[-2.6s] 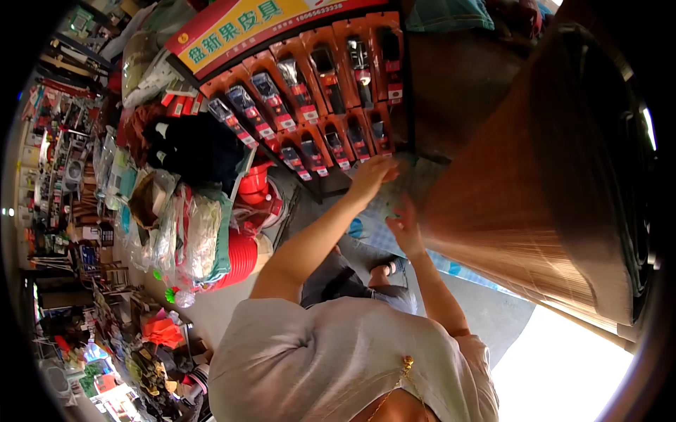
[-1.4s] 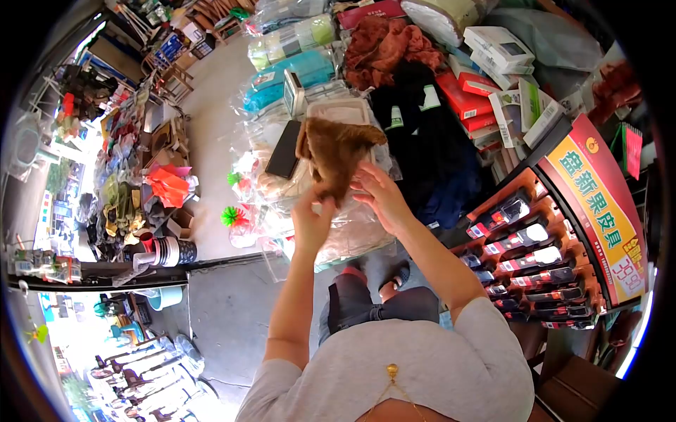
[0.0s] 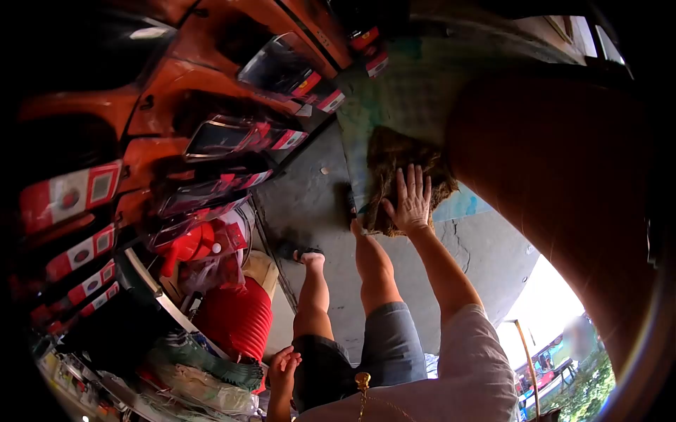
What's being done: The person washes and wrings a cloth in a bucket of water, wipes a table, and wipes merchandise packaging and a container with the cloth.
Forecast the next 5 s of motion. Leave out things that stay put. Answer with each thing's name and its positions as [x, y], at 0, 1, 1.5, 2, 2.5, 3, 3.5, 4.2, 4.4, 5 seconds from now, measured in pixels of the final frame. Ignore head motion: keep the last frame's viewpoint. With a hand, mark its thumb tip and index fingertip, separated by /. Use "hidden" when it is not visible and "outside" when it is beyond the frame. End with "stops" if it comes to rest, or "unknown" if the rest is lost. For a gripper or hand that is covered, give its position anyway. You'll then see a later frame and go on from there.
brown fuzzy cloth: [404, 177] [397, 167] [390, 174] [392, 183] [390, 171] [424, 50] [409, 46] [438, 34] [432, 86] [425, 110]
left hand: [293, 357]/[291, 348] [293, 345]/[292, 338] [299, 343]/[299, 336] [287, 345]/[287, 337] [284, 345]/[284, 338] [280, 330]/[280, 323] [272, 330]/[271, 322] [280, 323]/[280, 316] [275, 326]/[277, 319] [273, 334]/[272, 327]
right hand: [383, 200]/[402, 168] [377, 223]/[369, 192] [381, 230]/[376, 199] [372, 232]/[375, 203] [367, 227]/[368, 193] [403, 86]/[421, 62] [351, 130]/[357, 96] [417, 77]/[444, 64] [393, 154]/[415, 128] [381, 130]/[405, 103]

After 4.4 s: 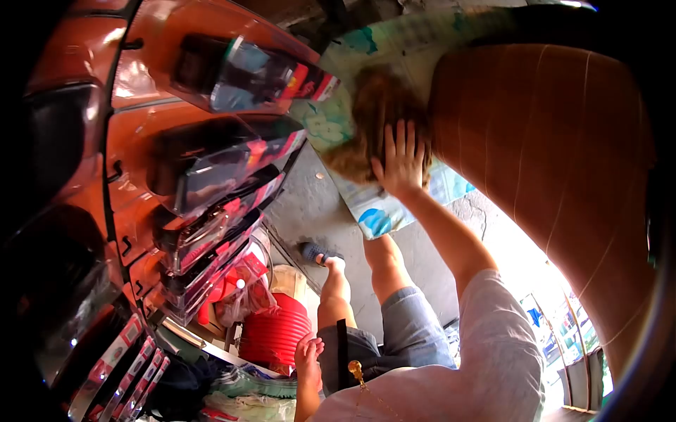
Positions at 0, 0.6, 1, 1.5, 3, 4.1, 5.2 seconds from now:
brown fuzzy cloth: [378, 127] [375, 135] [375, 182] [370, 177] [379, 184] [383, 224] outside
flat white boxes with green and red bands: hidden hidden [278, 146] [274, 140] [288, 204] [319, 362] outside
left hand: [310, 343]/[311, 335] [311, 349]/[309, 342] [283, 213]/[277, 206] [257, 137]/[255, 137] [280, 220]/[276, 211] [326, 363]/[310, 346] outside
right hand: [374, 160]/[389, 127] [355, 140]/[372, 104] [372, 213]/[368, 184] [370, 215]/[369, 187] [374, 224]/[364, 198] [406, 238]/[398, 224] outside

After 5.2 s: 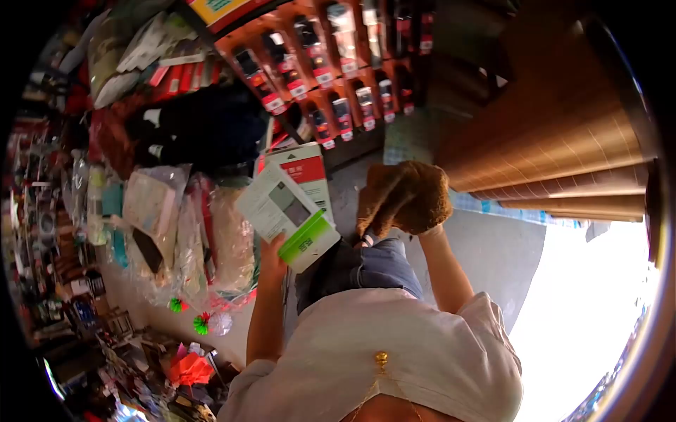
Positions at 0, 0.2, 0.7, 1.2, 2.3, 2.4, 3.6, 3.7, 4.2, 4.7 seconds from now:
brown fuzzy cloth: [405, 197] [394, 210] [365, 204] [335, 215] [307, 406] [311, 414] outside outside hidden hidden
flat white boxes with green and red bands: [288, 211] [248, 213] [105, 235] [110, 239] [165, 373] [165, 373] hidden hidden hidden hidden
left hand: [285, 237]/[279, 220] [262, 235]/[254, 219] [132, 237]/[130, 230] [128, 250]/[135, 246] outside outside outside outside outside outside
right hand: [415, 182]/[403, 177] [381, 198]/[370, 199] [349, 183]/[330, 200] [311, 199]/[304, 213] [292, 408]/[297, 411] [294, 416]/[301, 419] outside outside outside [280, 419]/[278, 415]

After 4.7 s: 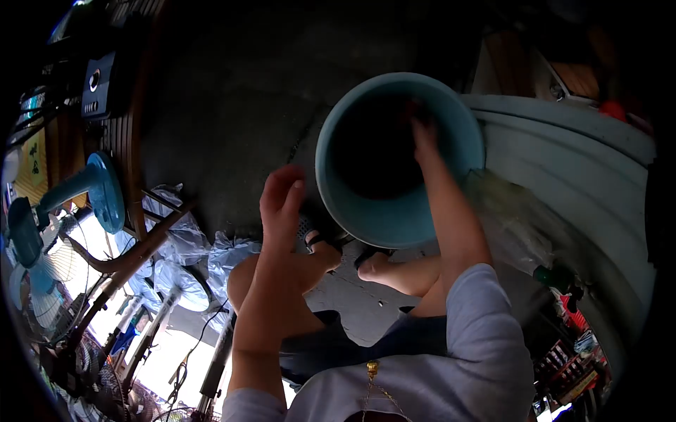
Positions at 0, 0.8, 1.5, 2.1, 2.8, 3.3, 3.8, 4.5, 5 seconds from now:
brown fuzzy cloth: hidden [376, 176] [376, 176] [376, 176] [376, 176] [376, 176] [371, 164] [385, 187] [383, 151]
red plastic water ladle: [404, 114] [422, 156] [415, 178] [232, 126] [77, 144] [85, 141] stops
left hand: [298, 185]/[297, 172] [321, 138]/[317, 119] [369, 204]/[377, 210] [302, 194]/[317, 181] [82, 155]/[93, 146] [94, 179]/[115, 151] [193, 209]/[205, 186] [370, 143]/[388, 145] [377, 142]/[385, 146]
right hand: [410, 115]/[418, 111] [422, 215]/[427, 212] [426, 240]/[437, 248] [344, 272]/[382, 240] [391, 213]/[391, 203] [393, 164]/[398, 153] [382, 144]/[387, 140] [394, 230]/[390, 217] [383, 138]/[390, 144]

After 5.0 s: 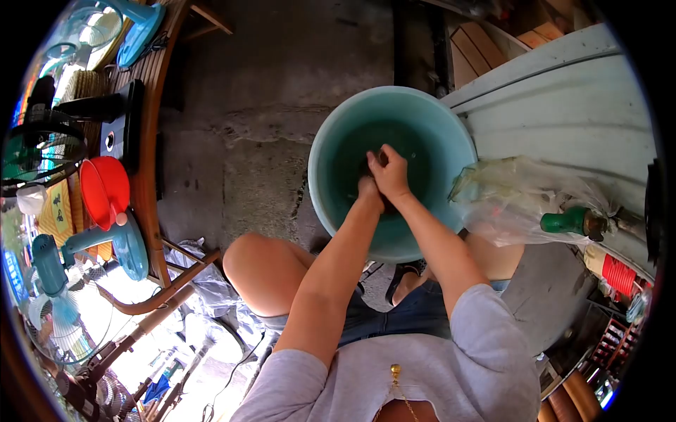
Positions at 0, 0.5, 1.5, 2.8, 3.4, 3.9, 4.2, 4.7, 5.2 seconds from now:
brown fuzzy cloth: [375, 169] [373, 186] [392, 197] [389, 175] [425, 266] [398, 198] [389, 173] [389, 182] [388, 182]
left hand: [369, 163]/[380, 166] [356, 172]/[341, 171] [365, 190]/[395, 189] [401, 186]/[388, 182] [437, 250]/[451, 249] [419, 214]/[414, 211] [406, 184]/[394, 173] [398, 188]/[383, 182] [393, 191]/[380, 183]
right hand: [369, 155]/[378, 159] [380, 173]/[384, 171] [412, 149]/[405, 150] [370, 147]/[371, 144] [449, 245]/[474, 222] [378, 194]/[397, 194] [370, 170]/[383, 172] [382, 145]/[386, 165] [389, 147]/[382, 166]

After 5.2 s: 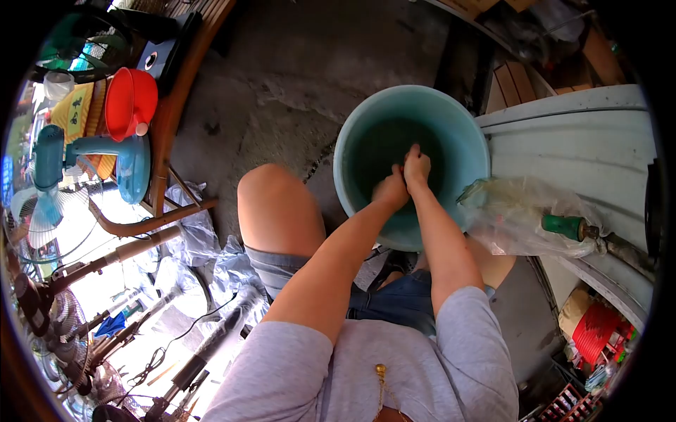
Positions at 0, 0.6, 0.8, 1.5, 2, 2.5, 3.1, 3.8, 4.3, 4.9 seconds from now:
brown fuzzy cloth: [405, 174] [412, 222] [425, 269] hidden hidden hidden hidden hidden hidden [578, 414]
left hand: [407, 183]/[397, 173] [417, 235]/[401, 224] [432, 293]/[408, 257] unknown
right hand: [414, 144]/[403, 160] [421, 176]/[410, 202] [429, 198]/[418, 237] unknown

